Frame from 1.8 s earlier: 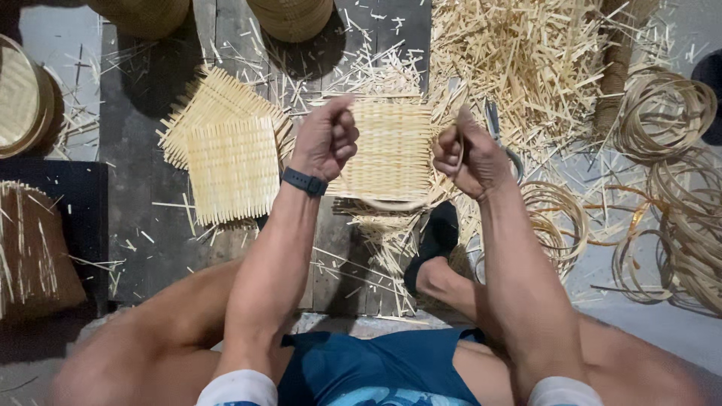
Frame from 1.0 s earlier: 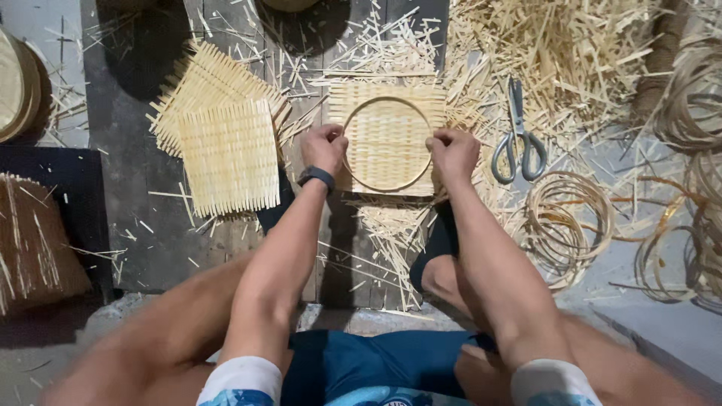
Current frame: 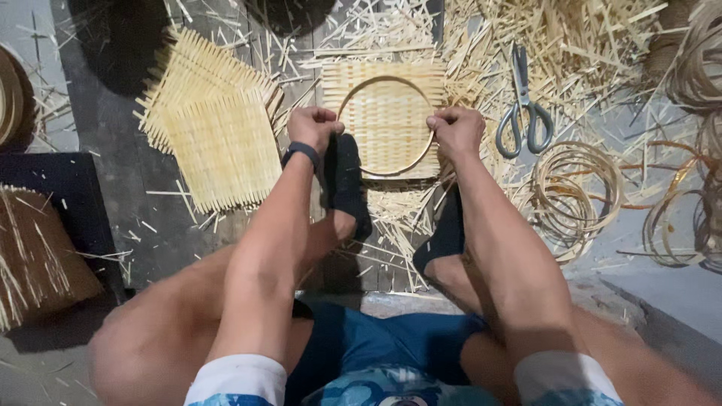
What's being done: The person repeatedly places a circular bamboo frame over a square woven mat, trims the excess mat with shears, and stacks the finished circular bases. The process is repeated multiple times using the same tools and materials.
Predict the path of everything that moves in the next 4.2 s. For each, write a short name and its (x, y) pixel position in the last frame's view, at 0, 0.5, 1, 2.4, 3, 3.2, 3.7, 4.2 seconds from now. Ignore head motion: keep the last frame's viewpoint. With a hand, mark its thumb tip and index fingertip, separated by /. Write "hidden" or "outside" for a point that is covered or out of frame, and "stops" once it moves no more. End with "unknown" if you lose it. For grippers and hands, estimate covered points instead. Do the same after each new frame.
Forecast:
grey-handled metal shears: (522, 106) (522, 106) (522, 106) (501, 118) (508, 143) (427, 162) (446, 150) (453, 143)
woven bamboo mat: (384, 121) (384, 121) (401, 104) (365, 97) (368, 104) (367, 105) (373, 104) (379, 98)
left hand: (340, 127)/(333, 119) (348, 110)/(345, 103) (382, 75)/(382, 74) (386, 144)/(367, 111) (399, 178)/(406, 117) (414, 152)/(380, 106) (420, 155)/(395, 110) (405, 169)/(409, 118)
right hand: (432, 120)/(437, 116) (406, 143)/(422, 109) (368, 174)/(365, 132) (495, 153)/(522, 133) (490, 148)/(482, 156) (425, 170)/(427, 184) (460, 165)/(474, 155) (468, 149)/(480, 136)

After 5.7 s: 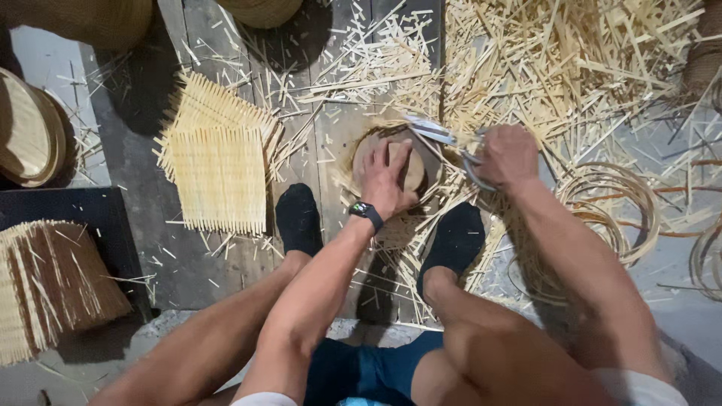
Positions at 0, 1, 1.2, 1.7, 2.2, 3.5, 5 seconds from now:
grey-handled metal shears: (453, 142) (464, 144) (456, 140) (463, 142) (484, 139) (544, 117) (544, 117)
round wooden mold: (397, 165) (396, 164) (401, 165) (402, 162) (402, 162) (414, 176) (408, 165)
woven bamboo mat: (381, 122) (376, 120) (382, 117) hidden hidden hidden (404, 205)
left hand: (410, 198)/(407, 141) (405, 200)/(410, 144) (403, 203)/(419, 148) (412, 193)/(409, 139) (416, 195)/(416, 142) (416, 141)/(406, 126) (374, 179)/(375, 164)
right hand: (474, 157)/(494, 147) (481, 163)/(498, 142) (473, 162)/(494, 145) (491, 148)/(499, 140) (490, 156)/(503, 144) (445, 156)/(451, 156) (428, 191)/(470, 148)

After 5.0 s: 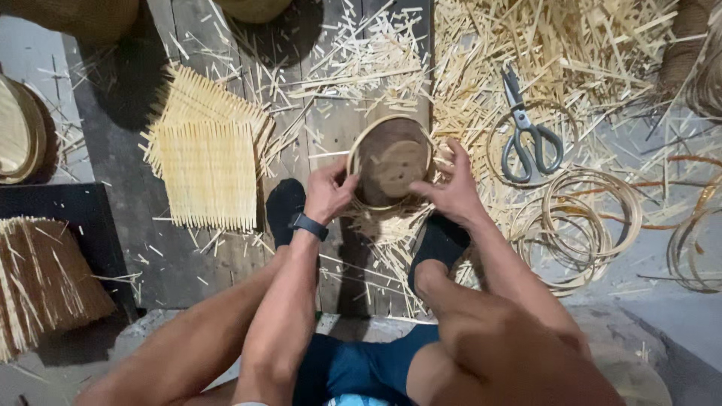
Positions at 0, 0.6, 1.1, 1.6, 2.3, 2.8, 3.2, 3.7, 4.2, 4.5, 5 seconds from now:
round wooden mold: (391, 162) (440, 170) (474, 170) (483, 166) (420, 140) (419, 144) hidden hidden hidden hidden hidden
woven bamboo mat: (389, 201) (381, 159) (369, 136) outside outside stops
woven bamboo mat: (210, 175) (210, 175) (210, 175) (210, 175) (210, 175) (165, 170) (355, 140) (380, 138) (392, 134) (397, 130) (397, 130)
circular bamboo hoop: (390, 161) (381, 159) (369, 136) outside outside stops
circular bamboo hoop: (532, 143) (532, 143) (532, 143) (532, 143) (532, 143) (532, 143) (532, 143) (532, 143) (558, 129) (618, 120) (488, 148)
left hand: (358, 176)/(358, 162) (337, 135)/(343, 146) (399, 177)/(398, 159) outside (276, 63)/(244, 22) (215, 153)/(192, 134) (367, 195)/(381, 168) (340, 150)/(333, 150) (346, 147)/(334, 141) (324, 110)/(294, 96) (367, 95)/(399, 102)
right hand: (412, 187)/(451, 145) (470, 158)/(437, 152) (501, 167)/(488, 148) (506, 162)/(494, 148) (447, 132)/(433, 123) (459, 148)/(449, 146) (428, 144)/(426, 143) (433, 149)/(439, 145) (521, 167)/(537, 156) (571, 155)/(575, 148) (624, 142)/(585, 138)

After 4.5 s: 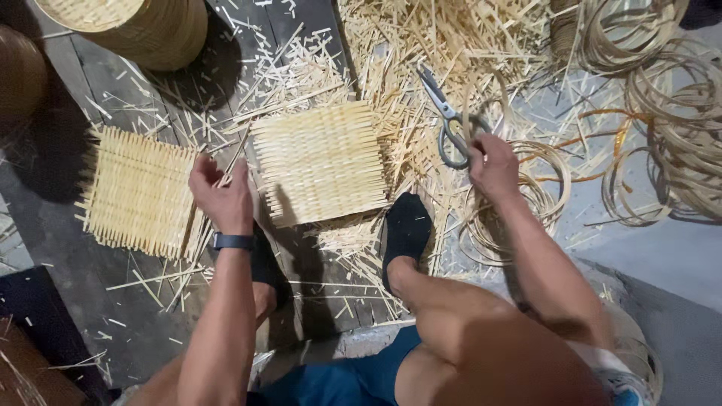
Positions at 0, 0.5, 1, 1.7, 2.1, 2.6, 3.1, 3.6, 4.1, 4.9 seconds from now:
woven bamboo mat: (319, 162) (319, 162) (319, 162) (319, 162) (319, 162) (319, 162) (319, 162) (326, 149) (321, 168) (352, 201)
circular bamboo hoop: (487, 115) (347, 160) (295, 223) (308, 173) (310, 173) (309, 176) (309, 181) (304, 161) (306, 166) hidden
left hand: (244, 160)/(213, 154) (261, 140)/(294, 139) (227, 150)/(229, 179) (271, 175)/(266, 167) (275, 177)/(271, 175) (279, 176)/(272, 173) (281, 181)/(271, 170) (294, 129)/(296, 121) (293, 125)/(293, 141) (321, 216)/(321, 191)
right hand: (470, 151)/(471, 144) (454, 133)/(436, 135) (369, 117)/(385, 152) (362, 152)/(365, 146) (361, 148)/(365, 144) (361, 150)/(364, 146) (353, 154)/(357, 139) (313, 221)/(299, 183) (316, 122)/(318, 127) (447, 153)/(460, 132)

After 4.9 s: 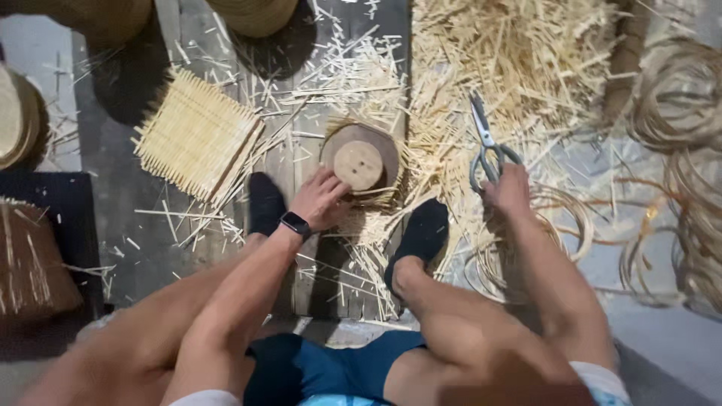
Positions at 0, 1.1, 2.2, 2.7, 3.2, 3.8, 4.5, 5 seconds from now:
grey-handled metal shears: (489, 144) (431, 157) (424, 143) (422, 158) (411, 149) (415, 150) (408, 146) (422, 148)
round wooden mold: (360, 164) (367, 162) (367, 165) (370, 170) (371, 176) (365, 174) stops
woven bamboo mat: (378, 200) (340, 135) (335, 138) (340, 137) (343, 137) (341, 133) (352, 127) hidden
left hand: (344, 205)/(352, 181) (384, 186)/(363, 140) (380, 184)/(366, 146) (374, 193)/(367, 144) (365, 205)/(378, 153) (370, 190)/(356, 146) (380, 194)/(365, 149) (380, 198)/(372, 154)
right hand: (484, 182)/(502, 166) (434, 177)/(458, 166) (437, 168)/(462, 147) (442, 173)/(456, 172) (437, 172)/(447, 157) (434, 167)/(449, 157) (435, 166)/(443, 155) (440, 169)/(449, 160)

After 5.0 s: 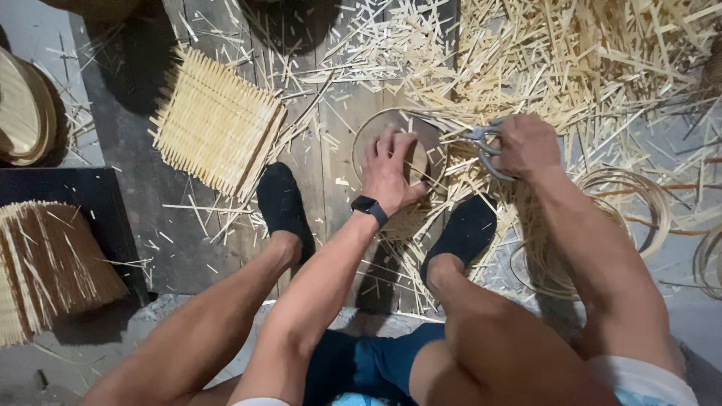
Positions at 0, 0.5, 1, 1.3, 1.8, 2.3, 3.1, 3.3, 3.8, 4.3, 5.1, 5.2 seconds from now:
grey-handled metal shears: (476, 135) (506, 121) (551, 88) stops
round wooden mold: (403, 155) (408, 156) (418, 161) (419, 165) (416, 157) (408, 138) (522, 144) (534, 149) (533, 147) (531, 148) (427, 129) (417, 127)
woven bamboo mat: hidden hidden hidden hidden hidden hidden (396, 137) (383, 133) outside outside outside hidden
circular bamboo hoop: (399, 153) (404, 156) (419, 158) (419, 162) (415, 155) (408, 137) (396, 137) (387, 137) outside outside outside hidden
left hand: (421, 185)/(412, 137) (423, 189)/(416, 132) (414, 125)/(404, 112) (401, 123)/(387, 107) (375, 158)/(371, 157) (383, 167)/(388, 165) (357, 106)/(351, 110) (422, 166)/(408, 152) outside outside (246, 133)/(230, 119) (250, 135)/(227, 117)
right hand: (488, 147)/(501, 135) (508, 140)/(515, 127) (453, 145)/(459, 143) (459, 150)/(463, 154) (457, 171)/(459, 176) (445, 161)/(448, 169) (548, 158)/(534, 122) (562, 160)/(535, 131) (564, 164)/(544, 130) (563, 161)/(541, 132) (471, 146)/(459, 147) (452, 155)/(442, 157)

